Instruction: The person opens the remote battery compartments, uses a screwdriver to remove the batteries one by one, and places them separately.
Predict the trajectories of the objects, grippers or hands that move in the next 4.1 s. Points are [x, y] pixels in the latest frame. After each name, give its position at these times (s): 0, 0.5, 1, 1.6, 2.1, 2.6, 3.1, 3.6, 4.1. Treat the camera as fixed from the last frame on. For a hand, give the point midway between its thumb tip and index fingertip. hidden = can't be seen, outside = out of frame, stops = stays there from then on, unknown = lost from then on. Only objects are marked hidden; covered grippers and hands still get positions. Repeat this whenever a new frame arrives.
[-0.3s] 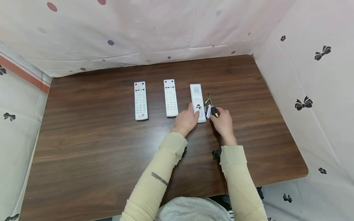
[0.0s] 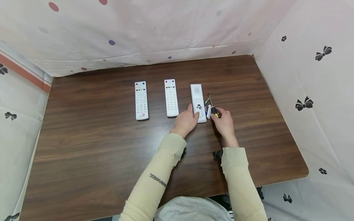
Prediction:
white remote control: [171, 98] [171, 98] [171, 98] [171, 98] [171, 98] [171, 98] [169, 100] [170, 106] [157, 112]
left hand: [195, 107] [195, 113] [180, 123] [164, 123] [161, 121] [160, 122] [158, 120] stops
right hand: [216, 111] [217, 110] [212, 110] [191, 107] [180, 110] [177, 101] [172, 106] [174, 113] [163, 121]

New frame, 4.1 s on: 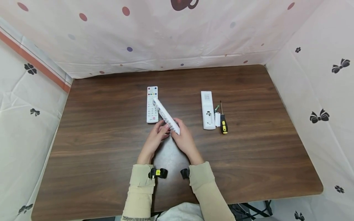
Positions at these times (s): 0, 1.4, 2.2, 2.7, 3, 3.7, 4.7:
white remote control: [167, 116] [160, 124] [162, 125] [161, 124] [160, 124] stops
white battery cover: hidden [164, 137] [164, 138] [164, 137] [165, 136] [165, 131] [177, 122]
right hand: [173, 125] [164, 134] [164, 134] [165, 134] [165, 132] [164, 129] [176, 118]

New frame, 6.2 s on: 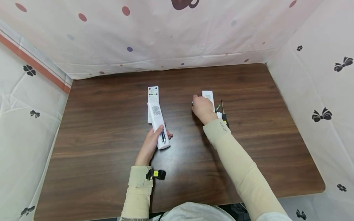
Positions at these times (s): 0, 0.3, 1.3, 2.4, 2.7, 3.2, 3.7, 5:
black and yellow screwdriver: [224, 117] [224, 117] hidden [225, 119] [227, 117] [215, 113] [192, 126] [186, 140]
right hand: [196, 103] [197, 102] [215, 95] [229, 123] [230, 123] [218, 119] [198, 128] [193, 140]

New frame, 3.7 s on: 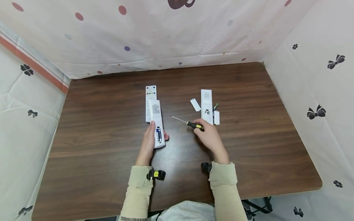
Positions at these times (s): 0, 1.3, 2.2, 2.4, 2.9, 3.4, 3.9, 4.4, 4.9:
black and yellow screwdriver: [189, 124] [183, 138] [179, 140] [179, 140] [180, 140] [183, 138] [180, 131] [178, 135] [177, 136]
right hand: [196, 126] [190, 138] [176, 142] [176, 141] [177, 141] [181, 140] [179, 133] [178, 136] [177, 138]

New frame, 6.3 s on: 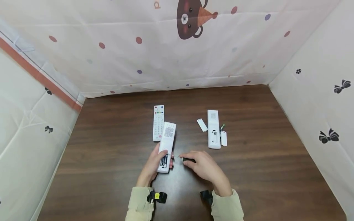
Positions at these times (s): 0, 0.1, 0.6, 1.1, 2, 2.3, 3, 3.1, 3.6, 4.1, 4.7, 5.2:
white remote control: [166, 147] [166, 148] [166, 148] [165, 148] [164, 148] [164, 149] [164, 149] [165, 150] [165, 151] [164, 150] [171, 147] [184, 131]
black and yellow screwdriver: [183, 159] [183, 159] [183, 159] [180, 164] [182, 163] [184, 163] [190, 158] [191, 158] [195, 157] [195, 158] [197, 156] [201, 152]
blue and black battery: [163, 161] [163, 161] [162, 161] [162, 161] [162, 161] [162, 161] [164, 162] [164, 162] [165, 164] [164, 162] [172, 158] hidden
blue and black battery: [165, 161] [165, 162] [165, 162] [165, 161] [165, 161] [165, 161] [167, 161] [167, 162] [167, 163] [167, 161] [175, 158] hidden
left hand: [168, 148] [168, 148] [168, 148] [167, 148] [165, 149] [165, 149] [168, 152] [168, 153] [169, 155] [170, 153] [175, 150] [185, 133]
right hand: [182, 161] [182, 161] [182, 163] [179, 167] [181, 167] [183, 166] [190, 161] [191, 162] [196, 161] [197, 161] [199, 160] [204, 155]

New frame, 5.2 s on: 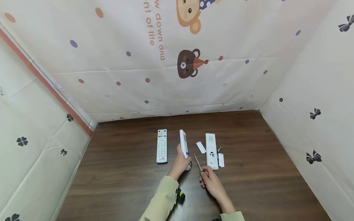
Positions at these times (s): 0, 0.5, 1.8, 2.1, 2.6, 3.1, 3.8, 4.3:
white remote control: [185, 150] [192, 141] [197, 139] [194, 139] [190, 138] [186, 142] [189, 144] [188, 144]
left hand: [186, 152] [193, 143] [198, 141] [196, 141] [191, 140] [186, 144] stops

